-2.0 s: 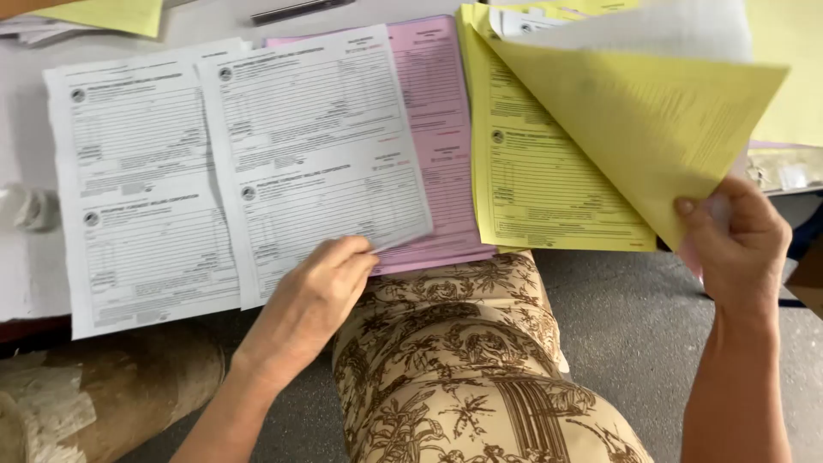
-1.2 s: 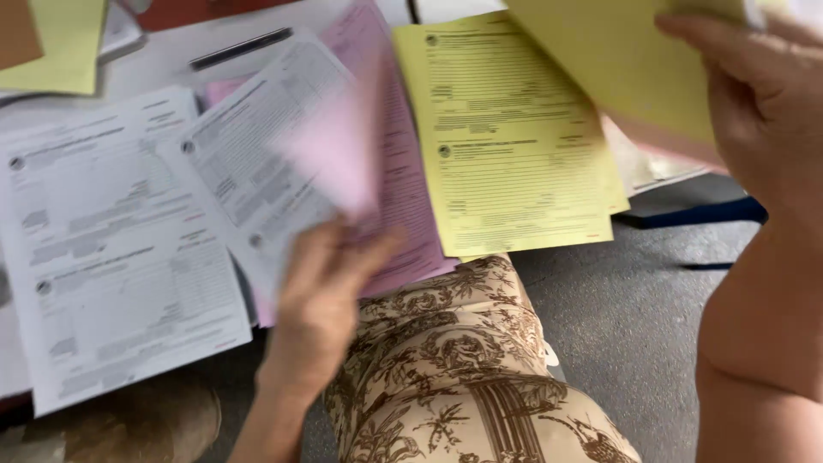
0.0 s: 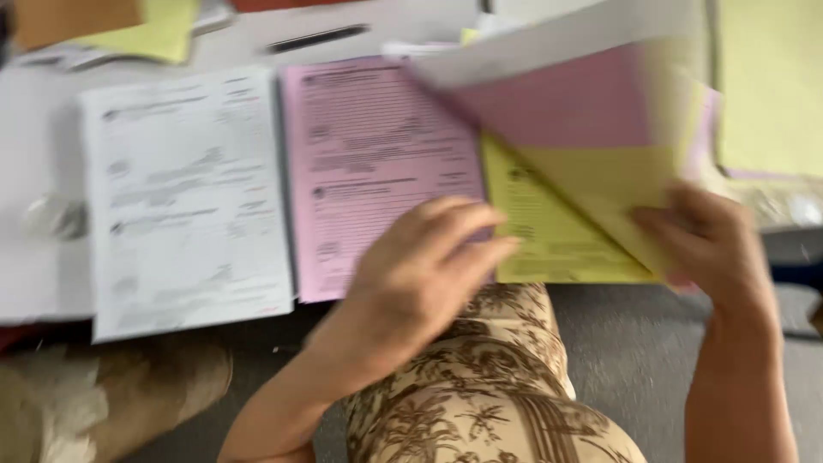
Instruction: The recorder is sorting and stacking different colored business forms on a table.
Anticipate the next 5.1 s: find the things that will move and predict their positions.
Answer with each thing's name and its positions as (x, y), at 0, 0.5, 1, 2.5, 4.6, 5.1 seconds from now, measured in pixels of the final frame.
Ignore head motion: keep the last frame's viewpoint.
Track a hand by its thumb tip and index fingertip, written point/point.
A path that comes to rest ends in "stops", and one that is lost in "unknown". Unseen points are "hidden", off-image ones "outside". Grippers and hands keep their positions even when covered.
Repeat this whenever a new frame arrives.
bundle of collated white, pink and yellow forms: (598, 135) (611, 127) (622, 120) (725, 85) hidden (600, 117)
white invoice sheet: (190, 203) (215, 201) (190, 173) (496, 170) hidden hidden
white invoice sheet: hidden hidden hidden (249, 222) (157, 187) (317, 173)
left hand: (473, 252)/(492, 236) (201, 326)/(189, 295) (233, 279)/(238, 257) (516, 280)/(535, 260) (121, 281)/(110, 279) (373, 311)/(377, 285)

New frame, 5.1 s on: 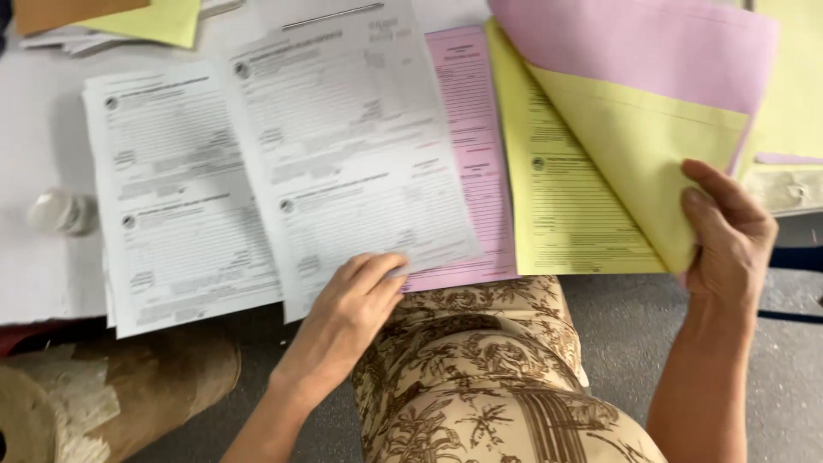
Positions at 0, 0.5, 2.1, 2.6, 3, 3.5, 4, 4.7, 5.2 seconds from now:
bundle of collated white, pink and yellow forms: (643, 109) (647, 115) hidden hidden hidden (663, 118) (665, 118) (558, 107) (518, 85)
pink invoice sheet: (473, 154) (465, 172) hidden hidden hidden hidden hidden hidden hidden
white invoice sheet: (180, 199) (180, 199) (180, 199) (174, 193) (105, 160) (393, 145) (370, 129) (548, 222) hidden
pink invoice sheet: hidden hidden (431, 162) (431, 162) (431, 162) (431, 162) (401, 183) hidden hidden
left hand: (401, 305)/(406, 279) (375, 275)/(369, 269) (247, 313)/(229, 245) (192, 300)/(184, 293) (163, 258)/(153, 246) (394, 290)/(400, 272) (344, 238)/(341, 252) (532, 253)/(541, 242) (576, 182)/(559, 189)

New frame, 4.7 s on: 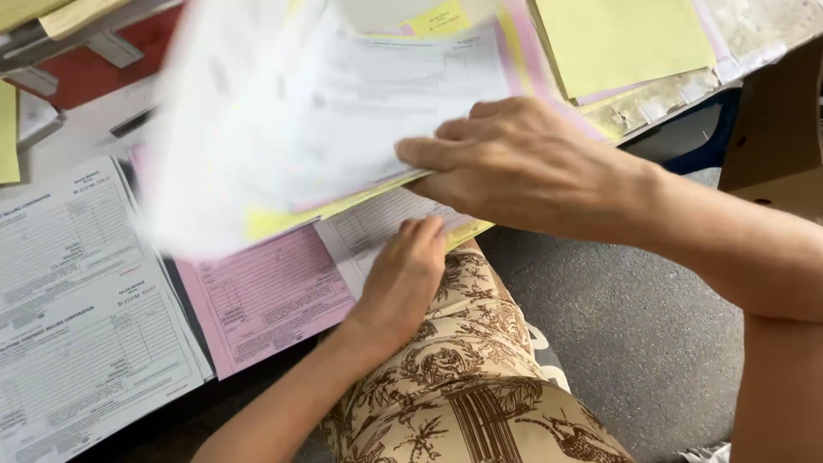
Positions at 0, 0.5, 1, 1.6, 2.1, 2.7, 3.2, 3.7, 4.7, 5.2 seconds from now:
bundle of collated white, pink and yellow forms: (373, 116) (341, 107) (328, 116) (375, 199) (307, 142) (276, 80) (461, 22) (622, 17) stops
left hand: (424, 249)/(429, 236) (419, 176)/(408, 187) (75, 150)/outside (307, 192)/(296, 146) (196, 247)/(139, 209) (189, 179)/(117, 150) (218, 202)/(149, 158) (355, 258)/(339, 233) (402, 257)/(388, 208) (419, 278)/(406, 215)
right hand: (440, 170)/(417, 162) (436, 154)/(411, 118) (398, 12)/outside (449, 147)/(427, 85) (487, 121)/(532, 31) (443, 44)/(466, 5) outside (706, 36)/(794, 8) (471, 231)/(440, 200) (464, 241)/(433, 198)

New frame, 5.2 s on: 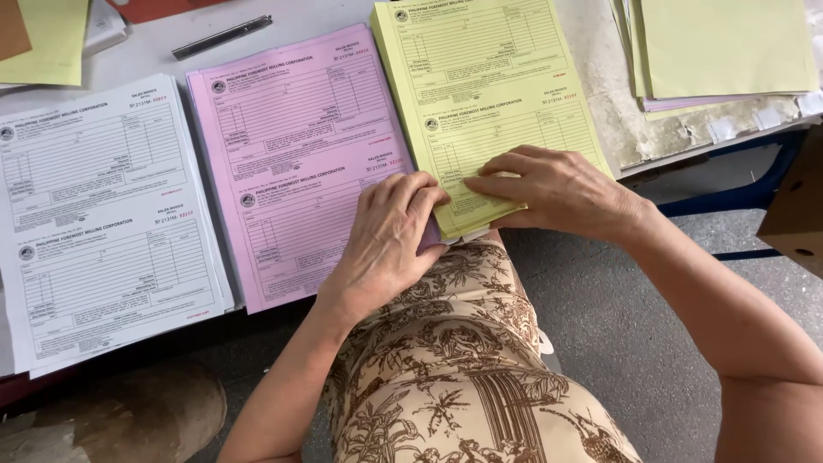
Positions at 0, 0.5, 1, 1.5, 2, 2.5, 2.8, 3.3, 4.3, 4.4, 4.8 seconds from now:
thick batch of yellow forms: (489, 103) (492, 105) (500, 110) (484, 99) (471, 10) (297, 208) (301, 185) (233, 213) (283, 252) (301, 258) (314, 246)
left hand: (443, 259)/(441, 192) (453, 253)/(454, 192) (465, 230)/(466, 195) (469, 187)/(476, 162) (189, 97)/(87, 3) (219, 194)/(214, 171) (200, 166)/(216, 175) (138, 271)/(67, 240) (210, 167)/(207, 143) (237, 180)/(228, 143) (237, 239)/(208, 187)
right hand: (494, 228)/(470, 180) (503, 222)/(478, 185) (489, 239)/(481, 189) (489, 226)/(485, 160) outside (368, 132)/(356, 89) (371, 100)/(375, 91) (424, 156)/(445, 111) (364, 221)/(322, 214) (382, 204)/(350, 154) (408, 185)/(404, 131)

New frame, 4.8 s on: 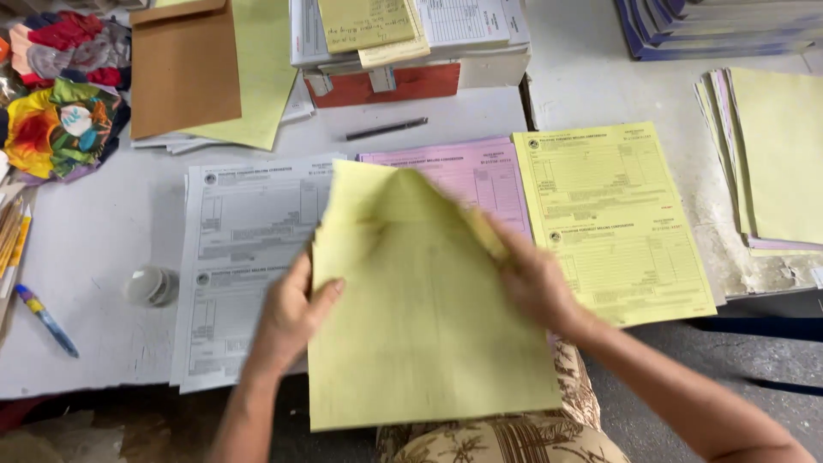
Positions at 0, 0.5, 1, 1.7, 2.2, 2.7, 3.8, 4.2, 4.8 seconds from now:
thick batch of yellow forms: (427, 302) (418, 275) (421, 258) (403, 217) (398, 275) (415, 282) (427, 268) (422, 271) (430, 281)
left hand: (348, 283)/(331, 235) (293, 271)/(312, 273) (288, 296)/(268, 282) (297, 239)/(295, 211) (332, 212)/(334, 185) (340, 242)/(319, 193) (345, 260)/(341, 240) (339, 257)/(335, 237) (364, 258)/(341, 210)
right hand: (493, 259)/(493, 213) (542, 201)/(525, 221) (578, 251)/(572, 225) (504, 208)/(504, 186) (472, 250)/(466, 201) (495, 246)/(473, 203) (432, 128)/(463, 68) (450, 139)/(473, 83) (456, 232)/(459, 180)

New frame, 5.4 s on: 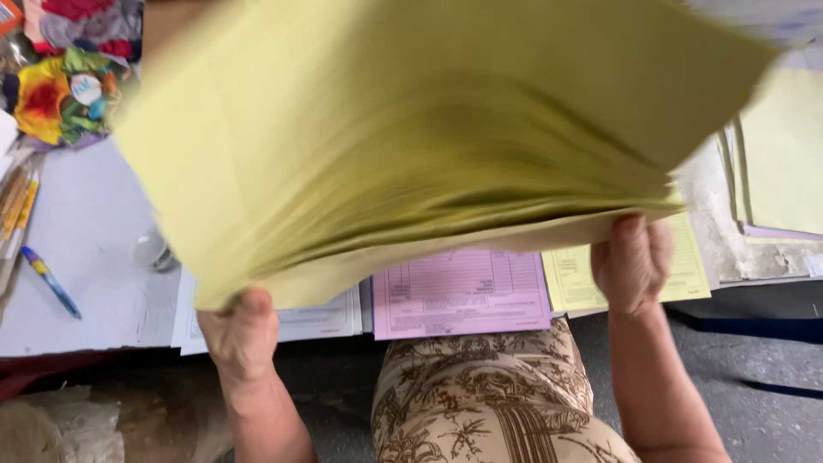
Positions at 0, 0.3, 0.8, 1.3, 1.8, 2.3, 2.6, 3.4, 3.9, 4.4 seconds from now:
thick batch of yellow forms: (437, 161) (447, 162) (413, 205) (414, 180) (406, 253) (433, 256) (441, 257) (415, 217) (434, 284) (442, 188)
left hand: (266, 255)/(264, 238) (291, 242)/(274, 218) (311, 242)/(263, 205) (305, 193)/(301, 174) (343, 181)/(343, 173) (367, 243)/(338, 172) (352, 237)/(348, 207) (320, 247)/(317, 224) (375, 250)/(359, 205) (291, 267)/(277, 241)
right hand: (639, 207)/(608, 192) (614, 195)/(626, 163) (536, 201)/(544, 172) (515, 168)/(521, 141) (481, 243)/(449, 217) (508, 225)/(492, 169) (437, 194)/(475, 100) (534, 130)/(579, 67) (491, 232)/(472, 191) (579, 232)/(607, 183)

